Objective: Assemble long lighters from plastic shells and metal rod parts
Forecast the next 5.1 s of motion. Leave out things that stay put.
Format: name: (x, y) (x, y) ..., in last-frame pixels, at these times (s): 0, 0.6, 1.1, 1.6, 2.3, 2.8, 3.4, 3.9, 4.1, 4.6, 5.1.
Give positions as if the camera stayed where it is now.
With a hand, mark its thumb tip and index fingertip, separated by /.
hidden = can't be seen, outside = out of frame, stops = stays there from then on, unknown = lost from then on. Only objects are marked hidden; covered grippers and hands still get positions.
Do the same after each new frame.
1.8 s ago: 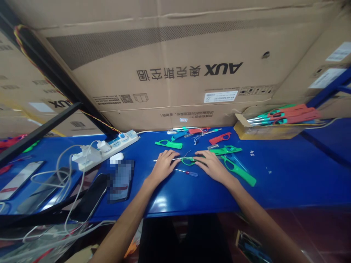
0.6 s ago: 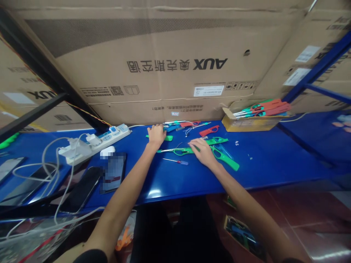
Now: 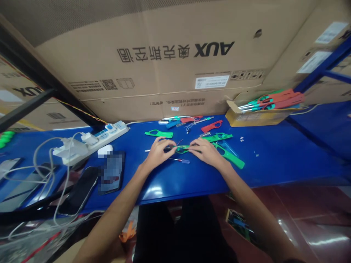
left hand: (177, 147)/(176, 146) (180, 149)/(178, 149) (181, 148)/(178, 148) (180, 147)/(177, 148) (179, 148)/(179, 149) (179, 147)/(178, 147) (178, 146)/(177, 147) (177, 146)/(176, 147) (177, 145)/(177, 146) (179, 149)/(180, 146) (183, 155)/(184, 150)
right hand: (189, 150)/(187, 151) (190, 151)/(185, 152) (188, 151)/(185, 150) (188, 150)/(184, 148) (189, 152)/(180, 152) (189, 152)/(179, 151) (189, 152)/(179, 151) (189, 152)/(179, 151) (189, 152)/(179, 150) (188, 152)/(179, 151) (187, 153)/(186, 151)

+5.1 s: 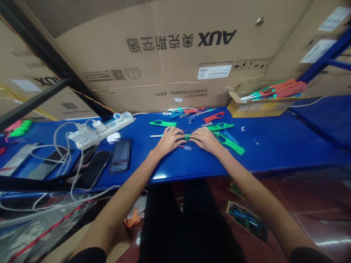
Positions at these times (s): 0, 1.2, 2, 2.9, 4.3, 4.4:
metal lighter rod with teal collar: (156, 136) (153, 136) (153, 137) (171, 135) (152, 136) (152, 136)
left hand: (186, 142)/(186, 138) (180, 140)/(180, 135) (179, 138)/(180, 136) (175, 135)/(176, 132) (175, 134)/(176, 136) (175, 134)/(175, 136)

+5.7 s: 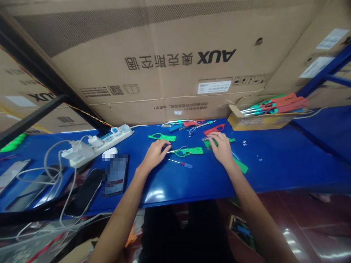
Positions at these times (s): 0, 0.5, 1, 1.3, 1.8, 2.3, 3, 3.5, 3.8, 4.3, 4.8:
clear lighter gas tank: hidden hidden (182, 144) (175, 140) (177, 142) (177, 143) (181, 146) (169, 133) (173, 132) (183, 144) (182, 145)
small white plastic clip: (245, 142) (245, 142) (245, 142) (245, 142) (240, 143) (241, 142) (243, 138) (233, 138) (194, 128) (187, 145) (187, 146)
left hand: (170, 146)/(171, 146) (169, 143)/(170, 143) (178, 148)/(180, 144) (173, 145)/(173, 142) (175, 146)/(174, 144) (174, 145)/(176, 139) (177, 149)/(180, 145) (170, 137)/(169, 136) (177, 134)/(176, 130) (184, 144)/(187, 144) (185, 146)/(187, 144)
right hand: (209, 138)/(205, 137) (204, 136)/(202, 137) (192, 142)/(190, 136) (243, 141)/(246, 143) (239, 144)/(242, 145) (240, 142)/(244, 144) (243, 138)/(243, 140) (227, 135)/(233, 137) (194, 130)/(196, 130) (188, 144)/(188, 142) (188, 145)/(188, 146)

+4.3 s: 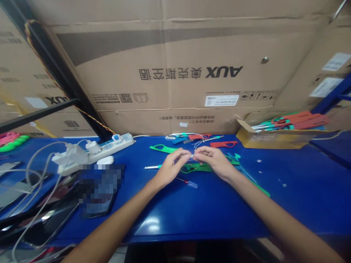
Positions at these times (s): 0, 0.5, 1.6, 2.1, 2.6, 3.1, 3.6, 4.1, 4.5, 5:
clear lighter gas tank: (188, 156) (187, 157) (191, 155) (202, 153) (202, 163) (201, 163) (201, 163) (200, 163) stops
left hand: (189, 155)/(193, 157) (191, 158)/(194, 157) (187, 152)/(189, 155) (189, 157)/(190, 153) (191, 161)/(193, 164) stops
right hand: (195, 155)/(194, 154) (195, 156)/(194, 159) (188, 160)/(183, 152) (197, 158)/(195, 158) (201, 168)/(204, 167) (200, 167)/(204, 167) (200, 167)/(203, 167) (200, 167)/(201, 165) stops

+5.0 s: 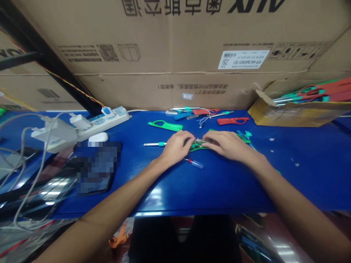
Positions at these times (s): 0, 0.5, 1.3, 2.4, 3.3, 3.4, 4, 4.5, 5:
metal lighter rod with teal collar: (152, 145) (151, 145) (144, 143) (148, 143) (149, 145) (149, 145) (150, 147) (150, 143) (150, 143)
left hand: (193, 139)/(196, 142) (192, 138)/(195, 142) (189, 139)/(190, 133) (189, 152)/(188, 144) (188, 151)/(192, 144) (188, 151)/(192, 144) (194, 148)/(191, 145) stops
right hand: (202, 143)/(204, 143) (202, 143)/(204, 143) (201, 145)/(200, 141) (205, 145)/(201, 143) (204, 145)/(196, 147) (204, 145)/(196, 147) (203, 147)/(197, 146) (203, 148)/(198, 148) (202, 149)/(199, 148)

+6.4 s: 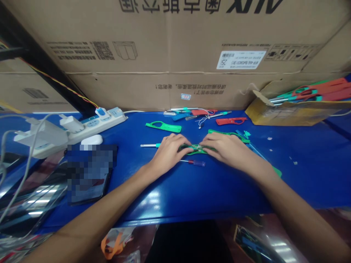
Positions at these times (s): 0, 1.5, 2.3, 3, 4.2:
metal lighter rod with teal collar: (149, 145) (149, 145) (177, 145) (176, 144) (165, 144)
left hand: (194, 150)/(191, 148) (193, 152)/(198, 150) (179, 145)/(179, 145) (179, 145)/(179, 146) (161, 134)/(164, 131)
right hand: (203, 149)/(200, 147) (203, 149)/(199, 149) (213, 138)/(212, 135) (199, 155)/(197, 147) (218, 139)/(214, 131)

